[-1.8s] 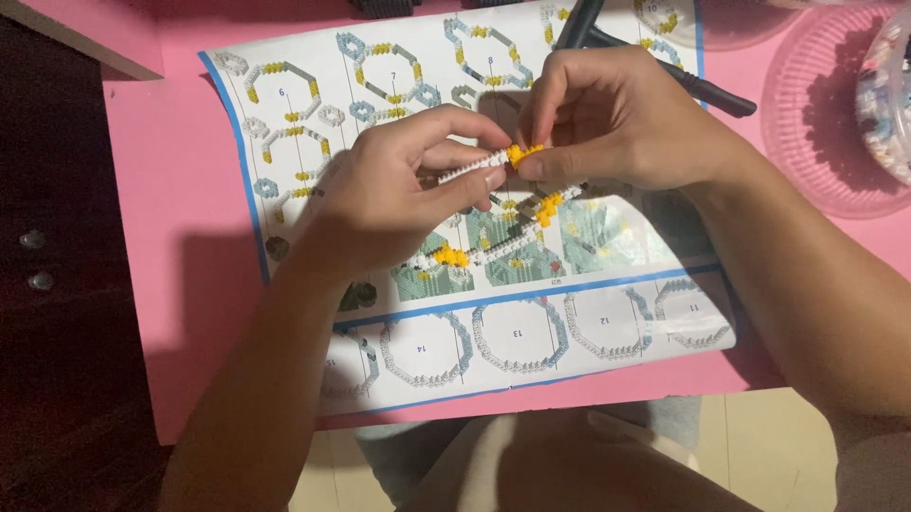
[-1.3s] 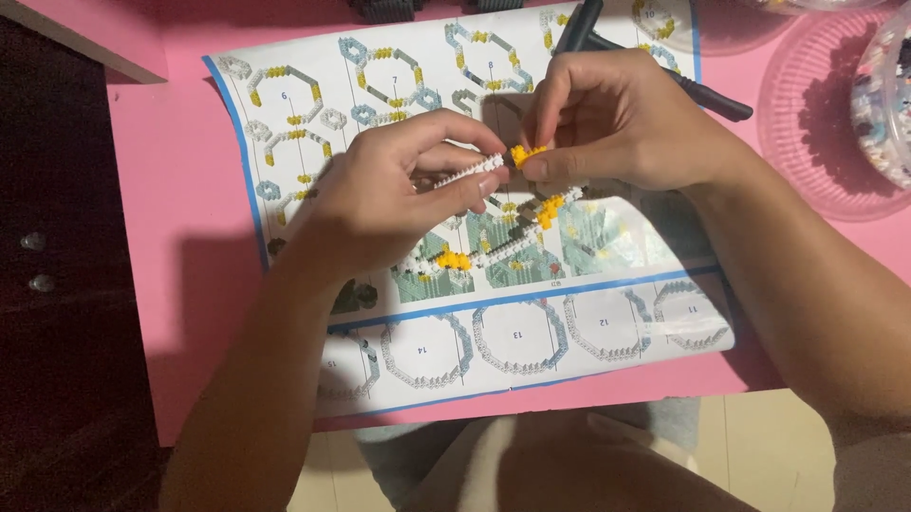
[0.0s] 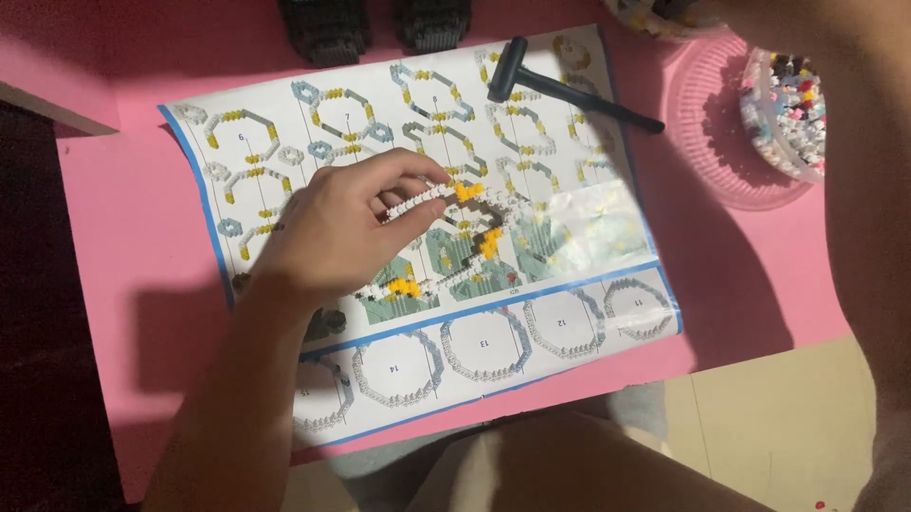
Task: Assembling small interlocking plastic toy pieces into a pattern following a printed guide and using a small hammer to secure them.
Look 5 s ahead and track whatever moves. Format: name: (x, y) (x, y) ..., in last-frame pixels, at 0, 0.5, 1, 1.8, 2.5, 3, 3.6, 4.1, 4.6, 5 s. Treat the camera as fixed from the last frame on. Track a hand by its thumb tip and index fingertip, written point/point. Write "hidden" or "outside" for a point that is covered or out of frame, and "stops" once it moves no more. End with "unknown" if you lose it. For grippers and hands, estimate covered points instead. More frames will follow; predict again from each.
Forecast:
white and yellow brick ring: (437, 242) (441, 240) (444, 243) (450, 254) (462, 266) (448, 264) (449, 262) stops
small white brick piece: hidden hidden hidden hidden (505, 200) (479, 216) (474, 212) (475, 209) stops
left hand: (440, 208)/(444, 184) (445, 205)/(450, 181) (447, 209)/(452, 185) (440, 220)/(446, 191) (468, 232)/(472, 219) (467, 225)/(476, 220) (466, 221)/(474, 213) (468, 222)/(477, 214) (428, 178)/(472, 200) (428, 189)/(474, 204)

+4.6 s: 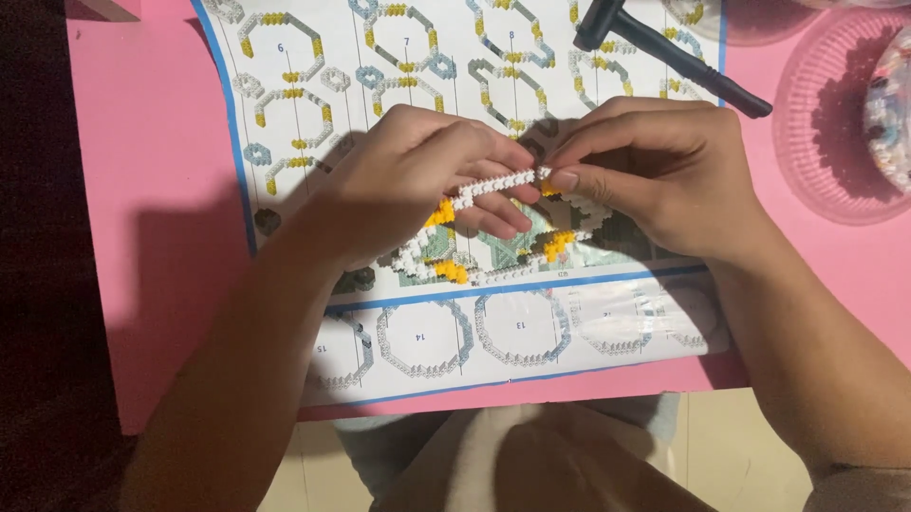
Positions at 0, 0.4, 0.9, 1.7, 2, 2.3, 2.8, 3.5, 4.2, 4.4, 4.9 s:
white and yellow brick ring: (501, 230) (501, 231) (500, 231) (505, 236) (510, 240) (511, 238) (510, 225) (519, 226) (519, 236) (521, 240) (527, 234)
left hand: (496, 137)/(534, 171) (491, 150)/(535, 175) (500, 151)/(534, 173) (505, 181)/(534, 174) (515, 187)/(536, 176) (516, 186)/(535, 181) (522, 174)/(523, 176) (529, 185)/(534, 189) (528, 193)/(533, 199) (529, 197)/(532, 207) (530, 176)/(539, 195)
right hand: (552, 177)/(557, 169) (545, 183)/(554, 177) (547, 181)/(552, 172) (547, 179)/(549, 176) (545, 183)/(546, 178) (544, 184)/(548, 181) (592, 99)/(571, 123) (550, 172)/(555, 168) (548, 185)/(551, 185) (547, 185)/(553, 186) (552, 176)/(556, 182)

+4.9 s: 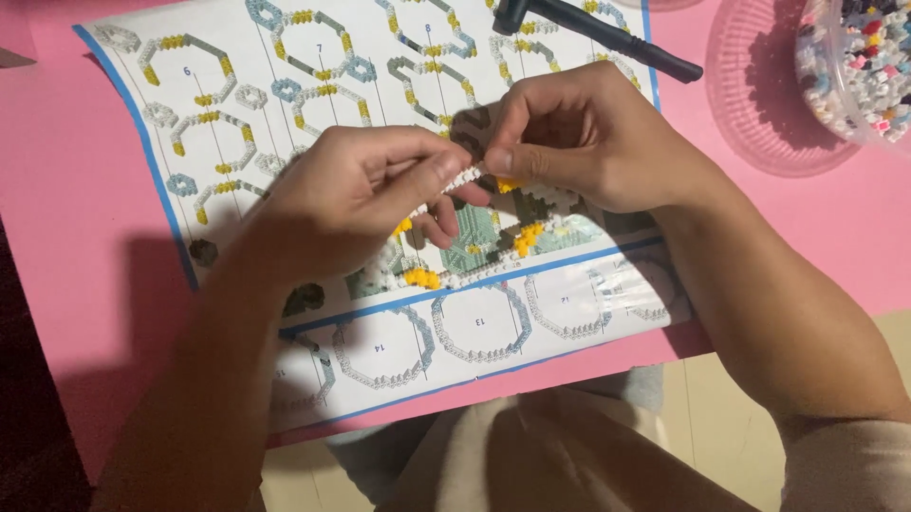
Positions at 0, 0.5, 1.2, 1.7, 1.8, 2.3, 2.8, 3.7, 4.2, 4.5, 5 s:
white and yellow brick ring: (470, 228) (467, 228) (471, 212) (479, 190) (478, 189) (494, 124) (513, 130) (535, 140) (539, 144) stops
small white brick piece: (483, 168) (486, 172) (513, 113) (587, 49) (602, 36) (540, 102) (512, 127) (505, 144) (509, 148) (511, 149) (514, 154)
left hand: (459, 169)/(478, 187) (464, 176)/(472, 195) (451, 169)/(470, 167) (448, 158)/(455, 162) (443, 157)/(455, 158) (442, 135)/(452, 121) (462, 157)/(469, 143) (490, 182)/(501, 161) (491, 186)/(507, 168) (494, 188)/(507, 170) (493, 190)/(508, 185)
right hand: (488, 166)/(493, 171) (489, 167)/(499, 172) (513, 119)/(519, 103) (605, 41)/outside (585, 59)/(608, 33) (537, 112)/(560, 96) (512, 129)/(532, 128) (506, 149)/(516, 136) (513, 150)/(520, 143) (515, 151)/(523, 143) (517, 151)/(529, 149)

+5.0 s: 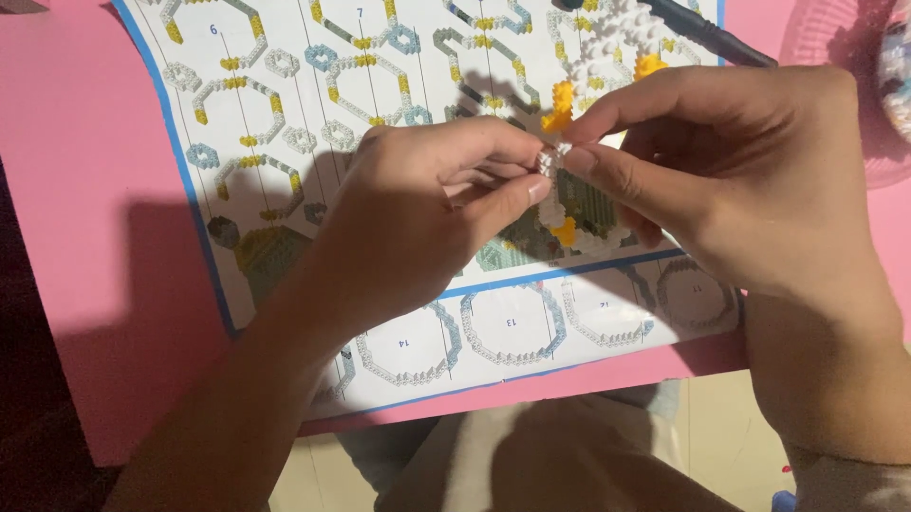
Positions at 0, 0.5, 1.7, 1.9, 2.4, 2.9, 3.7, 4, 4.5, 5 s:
white and yellow brick ring: (595, 142) (595, 144) (511, 222) (510, 222) (510, 219) (509, 222) (501, 221) (500, 222) (501, 226) (511, 222)
small white brick piece: (564, 148) (560, 150) (545, 171) (547, 178) (547, 174) (548, 176) (537, 173) (536, 174) (527, 170) hidden
left hand: (540, 187)/(554, 182) (538, 190)/(549, 187) (530, 178)/(535, 187) (533, 178)/(538, 185) (530, 176)/(538, 180) (528, 182)/(538, 183) (525, 180)/(527, 196) (526, 178)/(526, 195) (525, 183)/(523, 201) (531, 185)/(529, 184)
right hand: (567, 145)/(581, 144) (563, 149)/(577, 154) (565, 183)/(538, 172) (562, 191)/(536, 170) (565, 195)/(541, 169) (561, 200)/(544, 177) (547, 194)/(533, 171) (547, 197)/(533, 164) (539, 197)/(536, 173) (548, 181)/(539, 180)

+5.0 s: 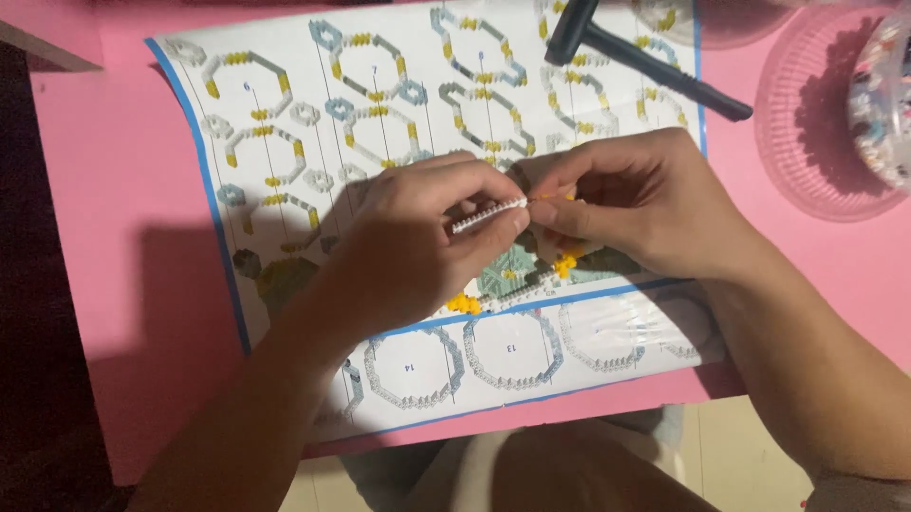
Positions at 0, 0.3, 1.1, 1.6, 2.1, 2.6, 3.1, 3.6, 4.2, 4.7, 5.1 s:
white and yellow brick ring: (505, 253) (508, 246) (499, 236) (490, 245) (489, 245) (491, 245) (493, 250) (512, 265) (530, 472) outside (474, 324)
small black hammer: (639, 61) (639, 61) (690, 88) (615, 183) (607, 193) (614, 215) (695, 130) (702, 134) (753, 215) stops
left hand: (522, 220)/(521, 219) (519, 215)/(518, 209) (479, 232)/(468, 175) (500, 326)/(490, 263) (498, 320)/(486, 257) (498, 324)/(490, 260) (492, 326)/(486, 268) (468, 260)/(460, 247) (500, 496)/(469, 501) outside (474, 362)/(441, 296)
right hand: (538, 216)/(531, 214) (539, 200)/(529, 211) (723, 138)/(711, 138) (638, 240)/(635, 229) (637, 244)/(637, 240) (655, 246)/(657, 256) (723, 177)/(697, 175) (714, 158)/(709, 125) (600, 483)/(575, 449) outside/(550, 452) (620, 329)/(621, 249)

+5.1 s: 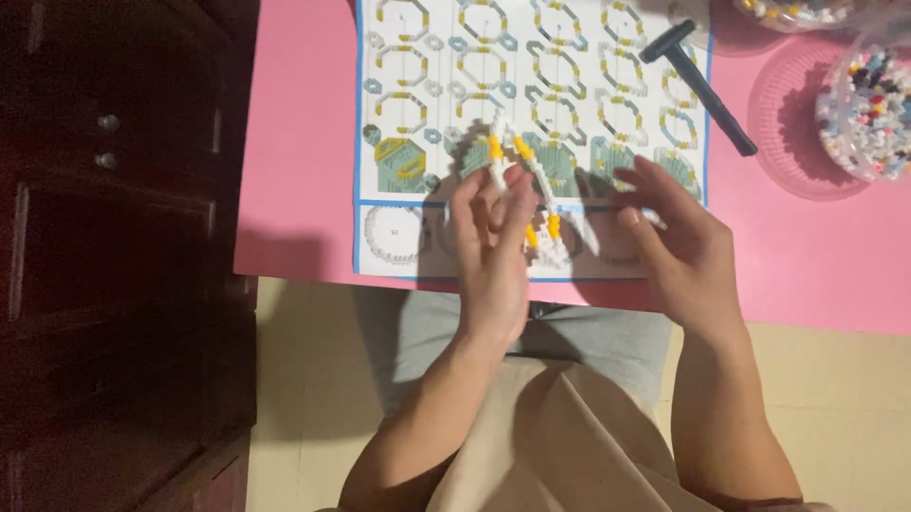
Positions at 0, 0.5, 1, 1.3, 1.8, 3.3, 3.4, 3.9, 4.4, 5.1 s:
white and yellow brick ring: (524, 192) (539, 210) (549, 213) (558, 226) stops
left hand: (523, 207)/(500, 179) (518, 169)/(515, 134) (517, 176)/(506, 151) (514, 234)/(495, 192) (481, 222)/(485, 201) (476, 218)/(483, 206) stops
right hand: (626, 216)/(634, 165) (579, 286)/(605, 265) (601, 267)/(609, 252) (632, 257)/(627, 239) (631, 250)/(634, 226) (635, 237)/(636, 226) (635, 236)/(636, 228) (644, 237)/(642, 229) (646, 240)/(644, 236) (644, 241)/(644, 238)

